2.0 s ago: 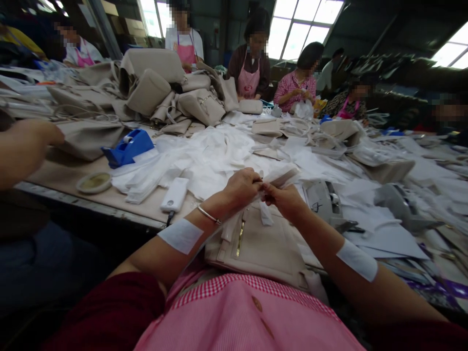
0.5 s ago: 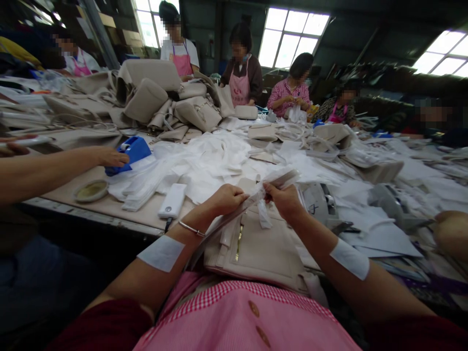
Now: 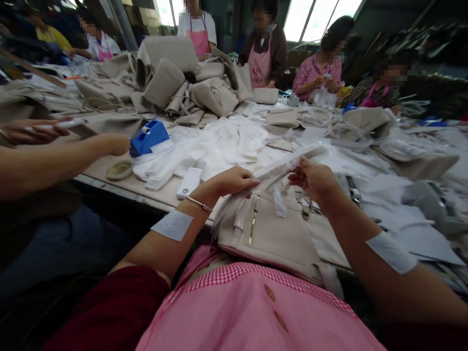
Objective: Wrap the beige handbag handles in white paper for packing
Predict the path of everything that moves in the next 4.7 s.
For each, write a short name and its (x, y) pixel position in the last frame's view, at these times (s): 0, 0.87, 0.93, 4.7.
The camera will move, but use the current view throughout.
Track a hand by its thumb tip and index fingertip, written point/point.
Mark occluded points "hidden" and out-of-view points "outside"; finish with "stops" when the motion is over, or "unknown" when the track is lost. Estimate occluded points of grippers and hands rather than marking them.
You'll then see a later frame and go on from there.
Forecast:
beige handbag: (271, 232) (256, 227) (254, 226) hidden
long white paper sleeve: (245, 191) (269, 181) (273, 186) hidden
beige handbag: (214, 97) (214, 97) (214, 97) (202, 90)
left hand: (258, 183)/(248, 189) (249, 123)/(252, 128) (247, 134)/(249, 137) unknown
right hand: (301, 157)/(296, 168) (300, 173)/(297, 178) (300, 175)/(296, 179) (201, 87)/(205, 81)

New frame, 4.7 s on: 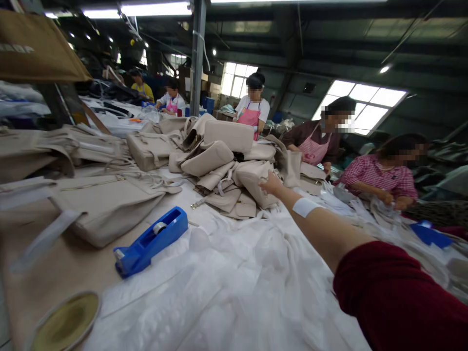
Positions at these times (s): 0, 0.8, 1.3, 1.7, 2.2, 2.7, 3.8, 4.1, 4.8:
beige handbag: (256, 182) (367, 163) hidden hidden hidden hidden hidden hidden hidden
right hand: (257, 183)/(262, 174) (466, 123)/(464, 145) unknown

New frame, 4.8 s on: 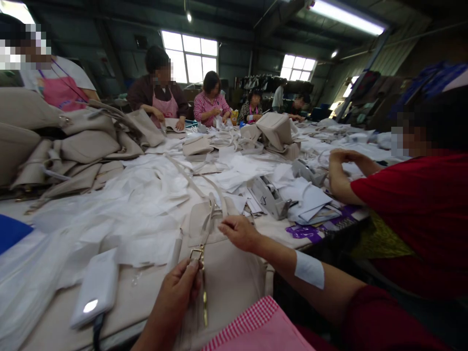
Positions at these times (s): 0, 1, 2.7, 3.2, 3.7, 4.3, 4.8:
beige handbag: (223, 278) (209, 274) (217, 282) (211, 284) (213, 289) (207, 291) (211, 289)
small white paper sheet: hidden hidden (195, 243) (189, 274) (200, 276) (195, 277) (198, 263)
left hand: (201, 260)/(203, 271) (195, 263)/(199, 273) (183, 265)/(192, 257) (185, 268)/(175, 261) (189, 263)/(195, 267) (172, 254)/(196, 270) (197, 257)/(207, 269)
right hand: (221, 224)/(224, 233) (196, 260)/(200, 262) (208, 256)/(196, 245) (200, 283)/(187, 272) (196, 262)/(192, 258) (195, 255)/(202, 255) (202, 260)/(197, 252)

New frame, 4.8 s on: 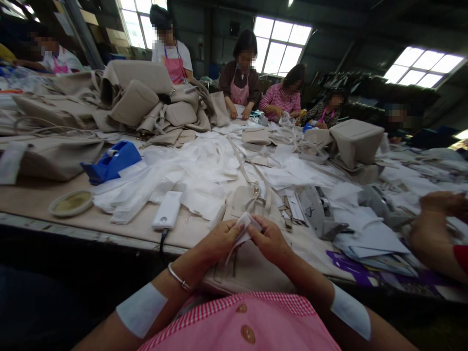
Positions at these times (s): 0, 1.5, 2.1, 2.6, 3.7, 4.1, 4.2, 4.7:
beige handbag: (249, 253) (256, 248) (257, 246) (255, 247) (253, 249) (252, 249) (251, 248) (247, 252)
small white paper sheet: (244, 229) (248, 230) (247, 229) (243, 229) (252, 239) (249, 235) (247, 233) (239, 235)
left hand: (247, 223)/(248, 238) (249, 233)/(241, 245) (247, 233)/(241, 243) (243, 233)/(243, 239) (248, 246)/(247, 243) (246, 239)/(245, 246) (245, 237)/(247, 246) (239, 228)/(246, 240)
right hand: (247, 228)/(243, 221) (339, 206)/(339, 209) (350, 229)/(351, 232) (328, 237)/(331, 242) (255, 244)/(255, 245) (250, 239)/(257, 235) (249, 236)/(256, 233) (249, 235)/(247, 240)

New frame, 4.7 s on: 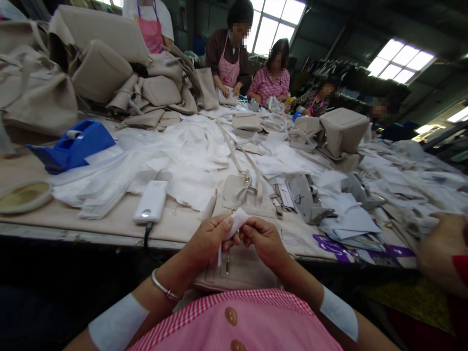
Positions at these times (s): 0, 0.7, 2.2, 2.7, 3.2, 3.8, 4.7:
beige handbag: (243, 244) (242, 243) hidden hidden (247, 240) (243, 233) (238, 237)
small white paper sheet: (234, 226) (239, 237) hidden hidden (232, 227) (241, 228) (231, 231)
left hand: (234, 219)/(241, 231) (234, 244)/(232, 260) unknown
right hand: (245, 226)/(242, 230) (246, 223)/(247, 229) (329, 196)/(328, 197) (335, 212)/(334, 215) (313, 218)/(314, 224) (230, 237)/(235, 252) (230, 240)/(233, 251)

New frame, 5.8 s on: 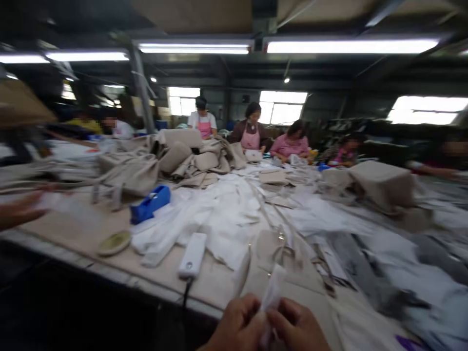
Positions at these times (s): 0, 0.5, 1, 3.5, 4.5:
beige handbag: (285, 292) (267, 283) (282, 293) (266, 312) (263, 300)
small white paper sheet: (272, 295) (267, 292) (282, 306) (227, 281) (227, 281)
left hand: (270, 311)/(267, 325) (265, 313)/(263, 338) (285, 347)/outside (292, 303)/(298, 314) (304, 305)/(303, 334)

